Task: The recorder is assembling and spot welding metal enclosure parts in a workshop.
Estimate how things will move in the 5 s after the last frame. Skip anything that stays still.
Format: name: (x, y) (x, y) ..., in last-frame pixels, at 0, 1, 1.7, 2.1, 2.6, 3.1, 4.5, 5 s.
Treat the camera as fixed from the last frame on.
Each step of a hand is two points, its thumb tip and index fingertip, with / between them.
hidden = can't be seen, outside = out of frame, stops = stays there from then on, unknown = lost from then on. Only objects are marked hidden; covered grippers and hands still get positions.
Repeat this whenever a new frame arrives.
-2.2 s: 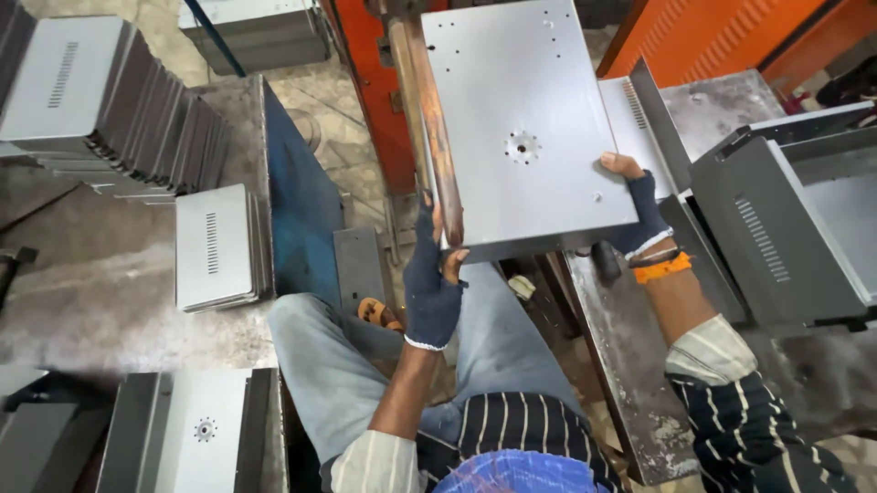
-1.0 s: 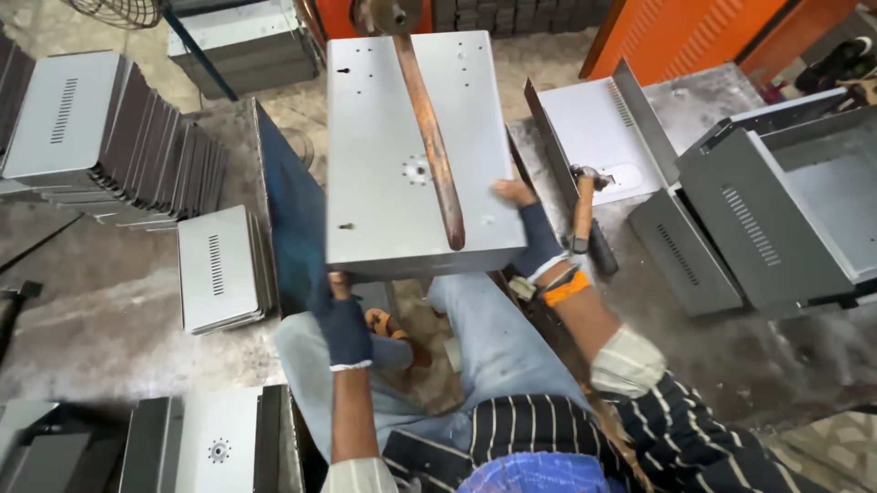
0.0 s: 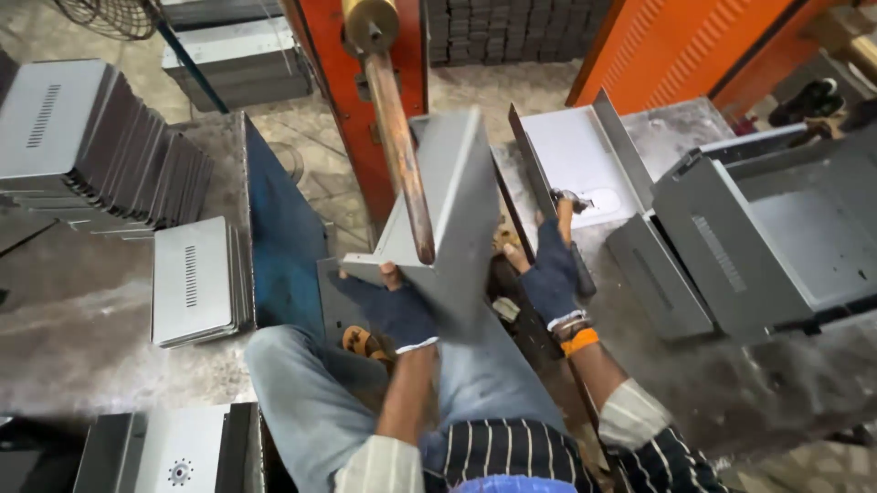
grey metal enclosure with vented end: (441, 219) (544, 194) (540, 200) (530, 181) (530, 190) (404, 344) (285, 244) (289, 241)
left hand: (380, 267)/(351, 267) (420, 267)/(395, 211) (423, 275)/(401, 225) (411, 239)/(391, 198) (350, 228)/(400, 211) (298, 357)/(323, 327) (372, 206)/(355, 227) (378, 218)/(359, 229)
right hand: (505, 247)/(532, 221) (451, 189)/(485, 204) (453, 204)/(482, 214) (439, 169)/(468, 185) (449, 193)/(477, 203) (502, 261)/(496, 284) (436, 280)/(452, 205) (430, 284)/(441, 215)

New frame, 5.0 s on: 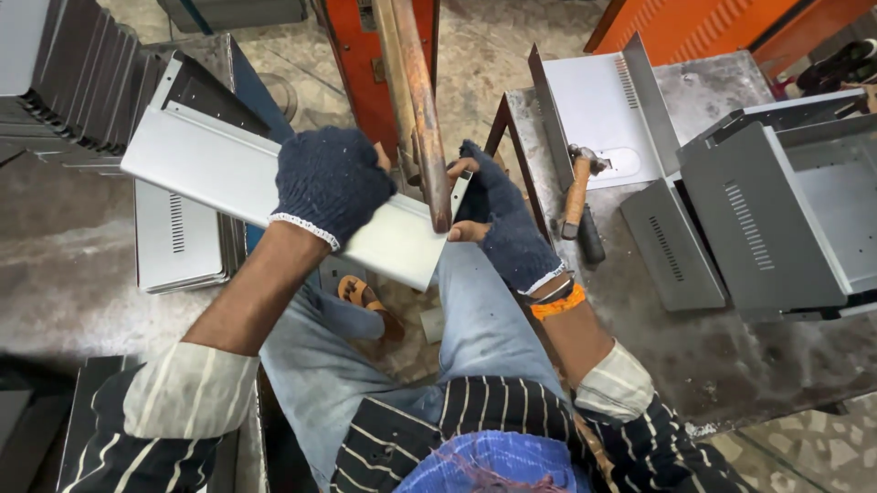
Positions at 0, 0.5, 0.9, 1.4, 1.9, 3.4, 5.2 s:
grey metal enclosure with vented end: (281, 181) (286, 179) (292, 150) (301, 156) (365, 285) (807, 123) (807, 123)
grey bent sheet-metal enclosure body: (103, 397) (103, 397) (103, 397) (103, 397) (103, 397) (103, 397) (638, 132)
left hand: (384, 161)/(363, 172) (383, 159)/(365, 163) (392, 129)/(374, 133) (400, 143)/(385, 138) (444, 222)/(415, 248) (282, 324)/(271, 320) (575, 279)/(568, 266)
right hand: (441, 241)/(457, 163) (449, 214)/(457, 150) (465, 168)/(462, 133) (471, 174)/(466, 140) (530, 203)/(505, 202) (423, 331)/(433, 319) (580, 270)/(554, 286)

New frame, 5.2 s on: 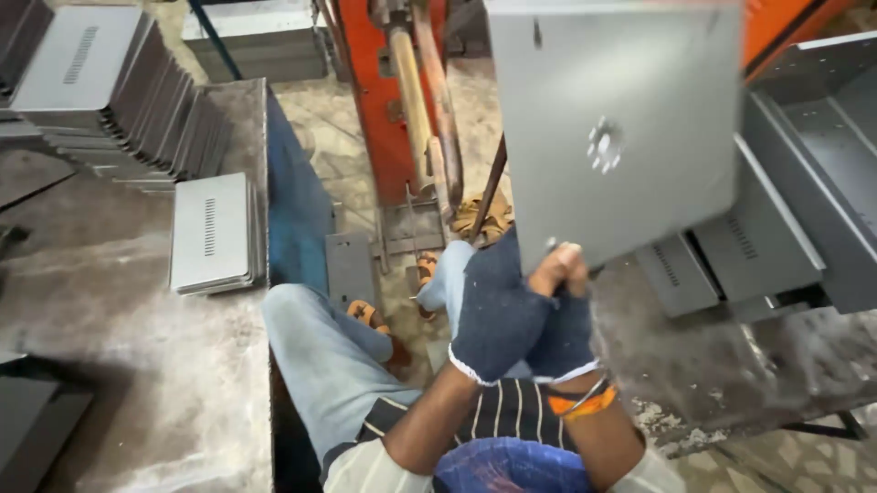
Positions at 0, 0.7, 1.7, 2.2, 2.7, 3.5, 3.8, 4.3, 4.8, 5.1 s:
grey bent sheet-metal enclosure body: (614, 137) (497, 168) (494, 162) (506, 174) (496, 169) (490, 172) (488, 143) (492, 119) (493, 113) (501, 109)
small vented metal end panel: (210, 227) (210, 227) (225, 225) (337, 251) (391, 266) (395, 247) (396, 210) (398, 170) (400, 164) (404, 162)
left hand: (564, 255)/(559, 248) (360, 234)/(382, 248) (166, 255)/(201, 234) (375, 274)/(385, 258) (366, 255)/(397, 266) (448, 303)/(377, 240) (455, 284)/(380, 213) (457, 244)/(386, 170) (455, 239)/(389, 165) (454, 237)/(393, 161)
right hand: (573, 265)/(550, 280) (485, 282)/(480, 264) (473, 293)/(474, 262) (479, 301)/(480, 273) (468, 298)/(470, 270) (482, 283)/(478, 265) (477, 261)/(470, 233) (470, 233)/(468, 194) stops

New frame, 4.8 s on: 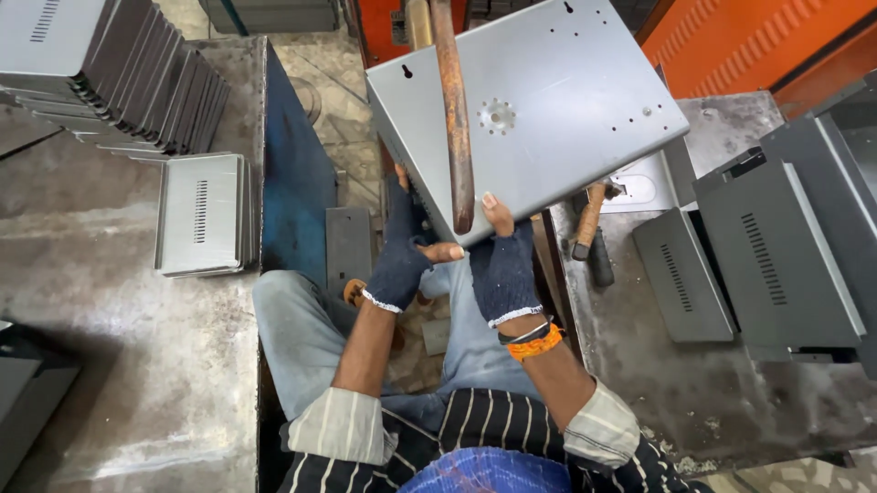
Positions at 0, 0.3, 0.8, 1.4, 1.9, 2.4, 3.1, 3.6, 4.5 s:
grey bent sheet-metal enclosure body: (518, 116) (527, 112) (528, 143) (507, 157) (519, 139) (519, 132) (530, 118) (529, 124) (449, 124)
small vented metal end panel: (408, 171) (413, 169) (446, 213) (491, 272) (502, 257) (503, 252) (535, 233) (524, 244) (438, 247)
left hand: (464, 255)/(395, 165) (464, 254)/(400, 161) (398, 245)/(384, 195) (394, 243)/(398, 200) (409, 223)/(422, 204) (401, 223)/(423, 206) (447, 233)/(436, 200) (442, 244)/(419, 195) (346, 239)/(336, 207)
right hand: (485, 243)/(483, 203) (482, 240)/(483, 204) (520, 255)/(510, 236) (593, 209)/(576, 194) (604, 205)/(582, 199) (604, 200)/(576, 193) (622, 170)/(590, 160) (616, 177)/(582, 171) (518, 203)/(509, 190)

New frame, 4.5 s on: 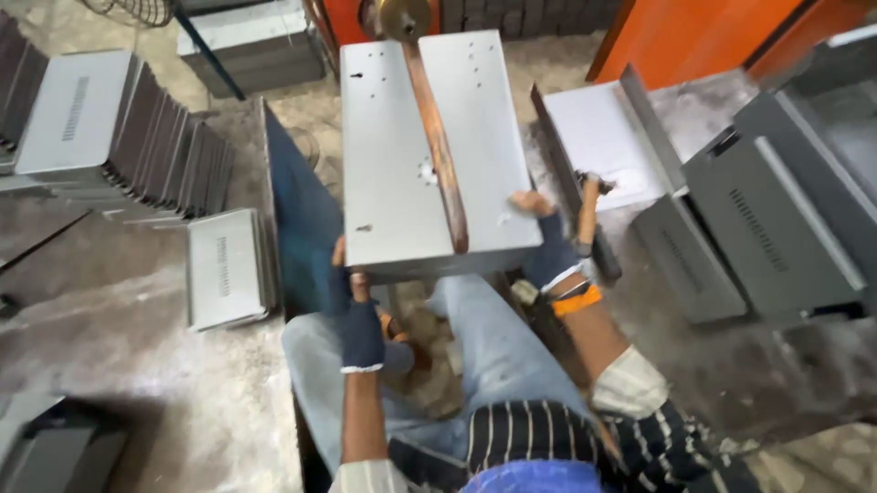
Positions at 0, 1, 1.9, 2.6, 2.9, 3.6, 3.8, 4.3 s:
grey bent sheet-metal enclosure body: (432, 153) (507, 187) (489, 200) (471, 186) (475, 195) stops
small vented metal end panel: (441, 267) (474, 279) (434, 271) (445, 279) (446, 285) (449, 295) (448, 294) (442, 284)
wooden-handled ball-peen hammer: (588, 211) (588, 211) (584, 203) (592, 297) (552, 346) (539, 323) (544, 308) (596, 201)
left hand: (354, 273)/(341, 246) (445, 252)/(398, 225) (379, 225)/(403, 234) (379, 249)/(388, 243) (387, 261)/(381, 248) (396, 271)/(373, 262) (396, 270)/(374, 259) (404, 263)/(383, 250)
right hand: (510, 214)/(499, 203) (556, 210)/(540, 195) (578, 202)/(606, 182) (579, 273)/(579, 251) (508, 343)/(504, 303) (546, 296)/(528, 299) (541, 280)/(526, 269) (589, 196)/(597, 197)

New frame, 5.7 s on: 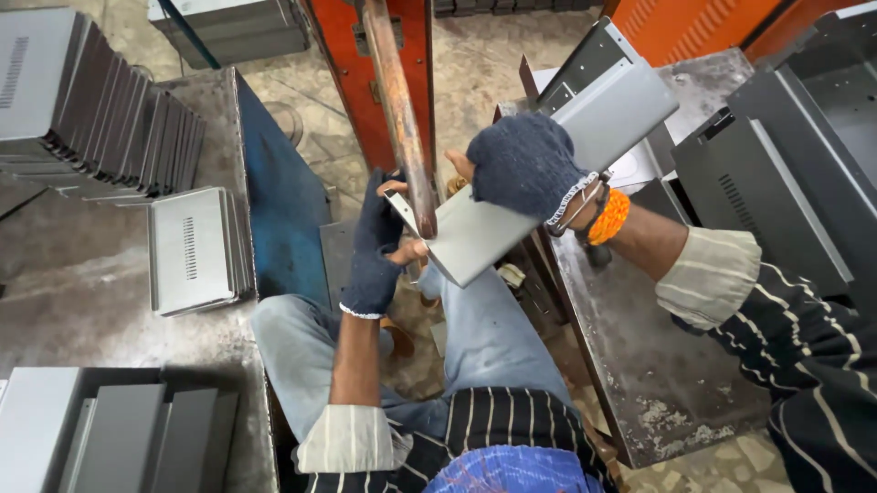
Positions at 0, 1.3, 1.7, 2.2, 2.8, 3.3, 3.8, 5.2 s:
grey bent sheet-metal enclosure body: (562, 157) (536, 143) (533, 147) (552, 183) (468, 306) (281, 211) (283, 215) (289, 223)
small vented metal end panel: (415, 233) (401, 222) (396, 216) (415, 262) (472, 302) (438, 254) (445, 231) (448, 224)
left hand: (431, 245)/(408, 186) (410, 218)/(389, 167) (382, 205)/(394, 174) (352, 221)/(405, 202) (334, 280)/(345, 301) (372, 179)/(341, 197) (363, 174)/(336, 194) (364, 177)/(338, 198)
right hand: (452, 161)/(488, 181) (439, 143)/(468, 155) (439, 154)/(466, 162) (447, 189)/(481, 199) (529, 247)/(519, 245) (443, 253)/(445, 187) stops

